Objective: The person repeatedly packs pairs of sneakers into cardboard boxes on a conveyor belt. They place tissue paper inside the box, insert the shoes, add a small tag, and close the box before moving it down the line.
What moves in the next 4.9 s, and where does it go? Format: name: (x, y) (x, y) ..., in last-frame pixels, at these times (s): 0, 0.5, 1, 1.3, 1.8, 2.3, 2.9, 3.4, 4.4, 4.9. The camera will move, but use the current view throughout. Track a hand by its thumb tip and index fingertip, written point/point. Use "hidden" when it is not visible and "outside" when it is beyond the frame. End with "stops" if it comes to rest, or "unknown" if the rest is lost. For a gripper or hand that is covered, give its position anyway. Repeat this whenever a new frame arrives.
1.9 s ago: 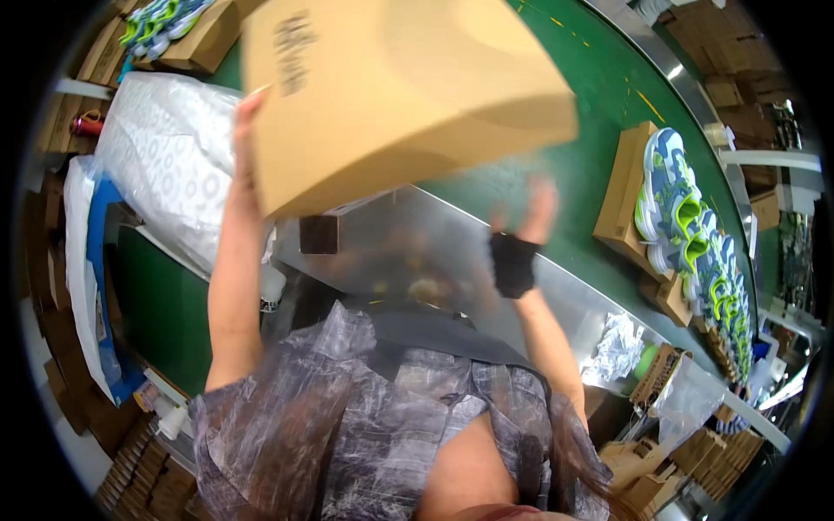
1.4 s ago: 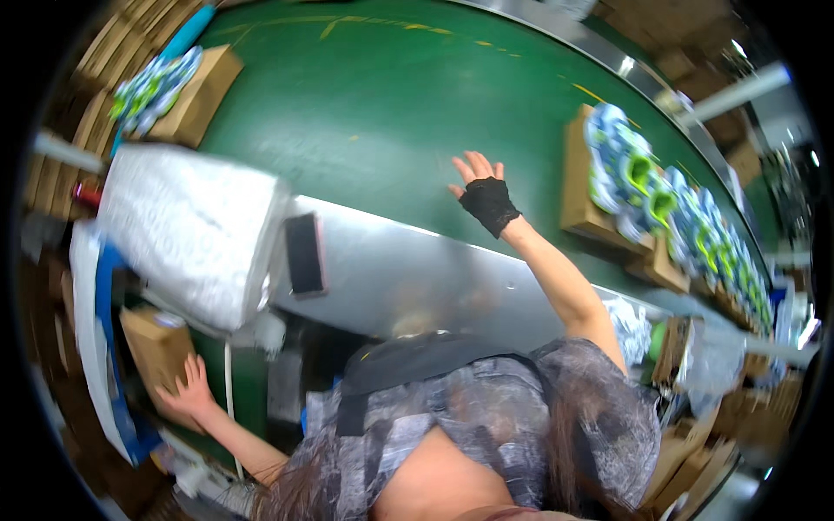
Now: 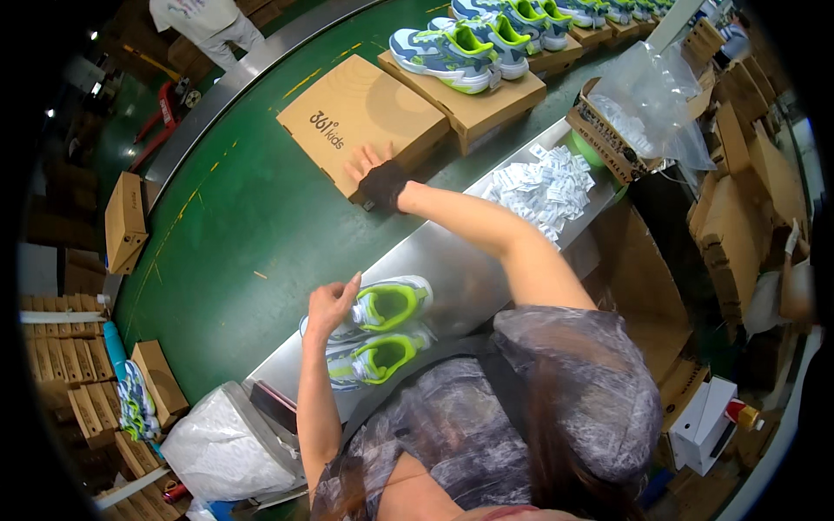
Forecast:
brown cardboard shoebox: (362, 126) (313, 188) (313, 219) stops
blue and lime sneaker: (369, 361) (369, 361) (369, 361) (369, 361) (369, 361) (369, 361) (369, 361) (362, 365) (242, 279) hidden
white patterned tissue sheet: hidden hidden hidden hidden (239, 449) (213, 331) (323, 227) (345, 207) (279, 230) (285, 219)
small white packet: hidden hidden (459, 234) (414, 222) (244, 283) hidden hidden hidden hidden hidden
left hand: (358, 281)/(347, 299) (258, 301)/(250, 301) (245, 348)/(249, 346) (225, 429)/(228, 425) (225, 470)/(230, 471) (169, 330)/(176, 320) (232, 329)/(206, 329) (234, 325)/(236, 324) (163, 313)/(170, 304) (259, 282)/(241, 271)
right hand: (360, 180)/(349, 166) (383, 165)/(388, 133) (460, 232)/(465, 229) (396, 214)/(401, 209) (278, 309)/(284, 301) (230, 340)/(228, 320) (501, 118)/(502, 126) (383, 381)/(377, 364) (241, 293)/(249, 288) (329, 263)/(334, 232)

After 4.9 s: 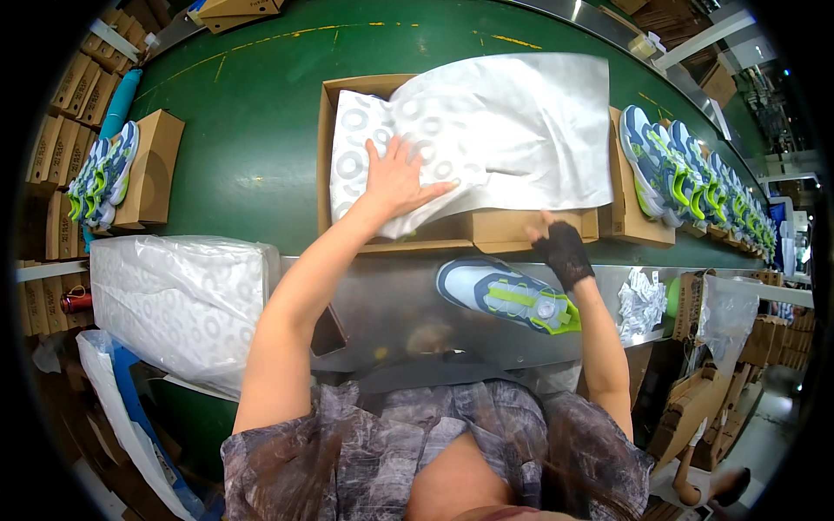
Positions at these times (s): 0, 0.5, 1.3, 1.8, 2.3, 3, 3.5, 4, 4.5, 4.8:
brown cardboard shoebox: (463, 224) (463, 224) (463, 224) (463, 224) (453, 148) (478, 244) (496, 229) (182, 419) (261, 480) hidden
blue and lime sneaker: (508, 296) (508, 296) (411, 218) (377, 139) hidden hidden hidden hidden hidden hidden
blue and lime sneaker: (648, 163) (648, 163) (648, 163) (648, 163) (648, 163) (648, 163) (648, 163) (623, 152) (487, 286) (467, 336)
blue and lime sneaker: (676, 169) (676, 169) (676, 169) (676, 169) (676, 169) (676, 169) (676, 169) (625, 141) (515, 243) (498, 285)
white patterned tissue sheet: (476, 141) (435, 160) (443, 120) (374, 153) (383, 158) hidden hidden hidden hidden hidden
left hand: (439, 182)/(420, 150) (417, 232)/(399, 212) (368, 282)/(354, 227) (399, 182)/(394, 180) (319, 197)/(317, 205) (377, 161)/(377, 165) (385, 211)/(403, 198) (205, 419)/(210, 393) (315, 308)/(303, 284) (499, 276)/(485, 267)
right hand: (528, 235)/(545, 213) (495, 255)/(519, 218) (556, 217)/(556, 218) (394, 226)/(403, 194) (498, 223)/(503, 217) (540, 316)/(528, 295) (562, 265)/(568, 241) (625, 185)/(634, 157) (546, 334)/(544, 313) (556, 264)/(559, 244)

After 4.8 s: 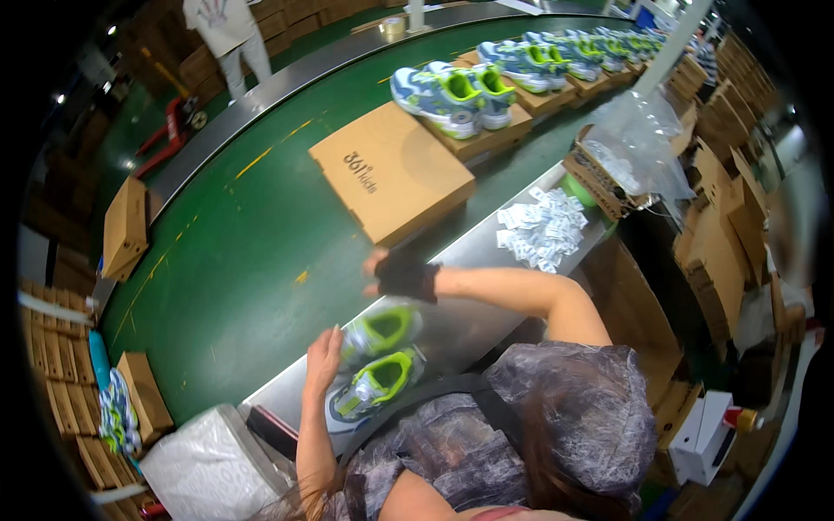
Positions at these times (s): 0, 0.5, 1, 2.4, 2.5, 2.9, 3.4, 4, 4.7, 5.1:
brown cardboard shoebox: (391, 169) (316, 220) (283, 280) (260, 291) stops
blue and lime sneaker: (375, 387) (375, 387) (375, 387) (375, 387) (375, 387) (375, 387) (375, 387) (375, 387) (374, 396) (243, 300)
white patterned tissue sheet: hidden hidden hidden (173, 327) (184, 335) (222, 372) (248, 250) (312, 285) (289, 288) (260, 287)
white patterned tissue sheet: hidden hidden hidden hidden hidden (201, 392) (165, 423) (142, 430) (139, 392) (139, 392)
left hand: (343, 334)/(340, 333) (336, 303)/(319, 287) (270, 359)/(264, 359) (203, 274)/(188, 259) (223, 280)/(197, 261) (238, 304)/(222, 280) (233, 354)/(229, 350) (155, 390)/(136, 376) (224, 348)/(231, 347) (180, 344)/(181, 341)
right hand: (374, 292)/(365, 274) (355, 260)/(357, 208) (296, 244)/(294, 218) (260, 263)/(264, 255) (266, 255)/(273, 253) (234, 265)/(243, 260) (323, 141)/(325, 141) (459, 172)/(454, 171) (409, 393)/(400, 386) (256, 327)/(263, 319)

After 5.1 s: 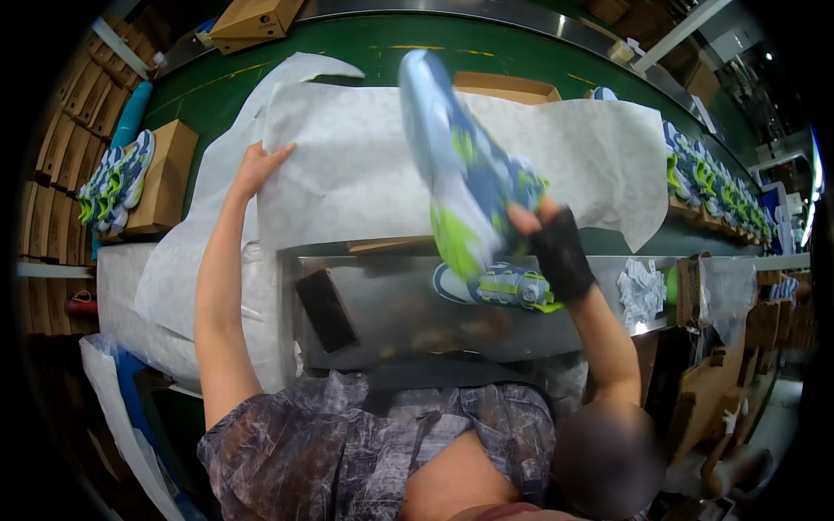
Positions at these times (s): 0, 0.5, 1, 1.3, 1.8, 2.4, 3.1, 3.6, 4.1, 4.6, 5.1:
brown cardboard shoebox: (482, 94) (482, 94) (482, 94) (482, 94) (482, 94) (463, 144) (444, 161) (146, 394) (264, 461) hidden hidden
brown cardboard shoebox: (596, 170) (596, 170) (596, 170) (596, 170) (596, 170) (596, 170) (596, 170) (596, 170) (596, 170) (617, 161) (566, 174)
blue and lime sneaker: (502, 287) (502, 287) (502, 287) (513, 288) (397, 174) (457, 153) hidden hidden hidden hidden hidden
blue and lime sneaker: (605, 95) (605, 95) (605, 95) (605, 95) (605, 95) (605, 95) (605, 95) (612, 138) (559, 215) (468, 323) (468, 323)
blue and lime sneaker: (643, 143) (643, 143) (643, 143) (643, 143) (643, 143) (643, 143) (643, 143) (635, 148) (604, 189) (511, 283) (488, 274)
white patterned tissue sheet: (450, 163) (428, 148) (441, 148) (476, 147) (476, 147) (476, 147) hidden hidden hidden hidden hidden
left hand: (296, 146)/(290, 144) (392, 151)/(387, 145) (440, 235)/(428, 212) (505, 314)/(510, 263) (375, 194)/(368, 184) (360, 165)/(370, 168) (337, 164)/(361, 162) (199, 391)/(196, 384) (253, 335)/(253, 319) (525, 249)/(497, 255) (490, 231)/(471, 229)
right hand: (511, 217)/(507, 211) (413, 207)/(412, 183) (538, 228)/(535, 214) (597, 410)/(604, 382) (550, 282)/(556, 262) (512, 225)/(514, 199) (550, 193)/(555, 147) (611, 169)/(624, 144) (592, 261)/(603, 240) (575, 197)/(580, 178) (612, 233)/(612, 221)

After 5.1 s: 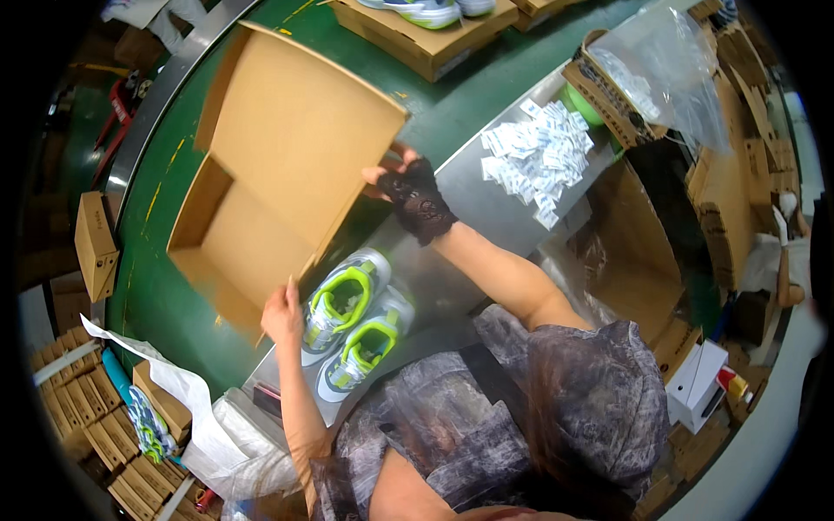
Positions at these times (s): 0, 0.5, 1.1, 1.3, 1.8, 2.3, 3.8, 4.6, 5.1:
brown cardboard shoebox: (274, 189) (266, 227) (242, 264) stops
blue and lime sneaker: (365, 346) (365, 346) (365, 346) (365, 346) (365, 346) (365, 346) (365, 346) (212, 274) (253, 320)
white patterned tissue sheet: (182, 391) (182, 391) (182, 391) (180, 397) (206, 390) (229, 258) (249, 233) (198, 277) (197, 271)
small white packet: hidden (514, 208) (266, 262) (266, 262) (266, 262) hidden hidden hidden hidden
left hand: (291, 286)/(285, 291) (280, 320)/(277, 317) (239, 425)/(231, 429) (234, 429)/(220, 437) (208, 383)/(210, 370) (222, 308)/(209, 295) (213, 339)/(228, 333) (183, 346)/(184, 339) (223, 284)/(218, 275)
right hand: (364, 188)/(372, 156) (515, 222)/(520, 216) (262, 287)/(251, 274) (259, 298)/(251, 288) (298, 399)/(259, 363) (326, 154)/(340, 120) (377, 305)/(366, 297) (220, 292)/(230, 279) (268, 241)/(262, 235)

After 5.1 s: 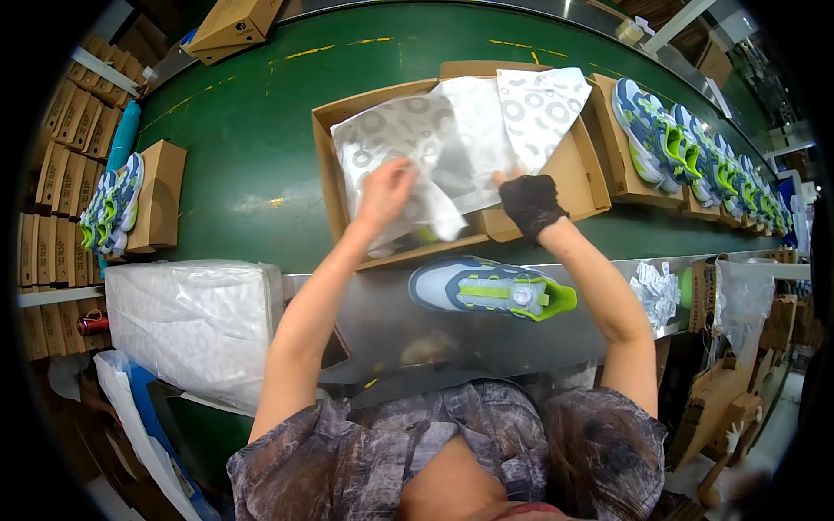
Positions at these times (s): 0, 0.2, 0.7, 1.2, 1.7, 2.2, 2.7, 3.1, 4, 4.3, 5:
blue and lime sneaker: (417, 234) (417, 234) (417, 234) (386, 246) (349, 248) (332, 254) (317, 260) hidden hidden hidden hidden
blue and lime sneaker: (491, 289) (491, 289) (491, 289) (491, 289) (491, 289) (491, 289) (487, 318) (294, 176) (434, 163) (428, 159) (408, 152)
white patterned tissue sheet: (459, 146) (465, 152) (446, 168) (441, 170) (437, 177) (405, 182) (369, 188) (369, 188) (369, 188) (480, 142) (471, 150)
left hand: (415, 176)/(413, 163) (456, 219)/(443, 184) (390, 204)/(343, 167) (391, 220)/(347, 166) (351, 223)/(313, 175) (386, 221)/(370, 216) (467, 327)/(481, 287) (291, 183)/(299, 185) (468, 179)/(455, 203) (459, 171)/(450, 184) (446, 177)/(432, 180)
right hand: (508, 195)/(502, 184) (541, 221)/(544, 217) (510, 225)/(497, 207) (510, 227)/(506, 214) (556, 248)/(553, 237) (542, 257)/(553, 234) (551, 295)/(545, 297) (487, 262)/(479, 256) (525, 248)/(536, 238) (495, 176)/(544, 148) (540, 175)/(573, 175)

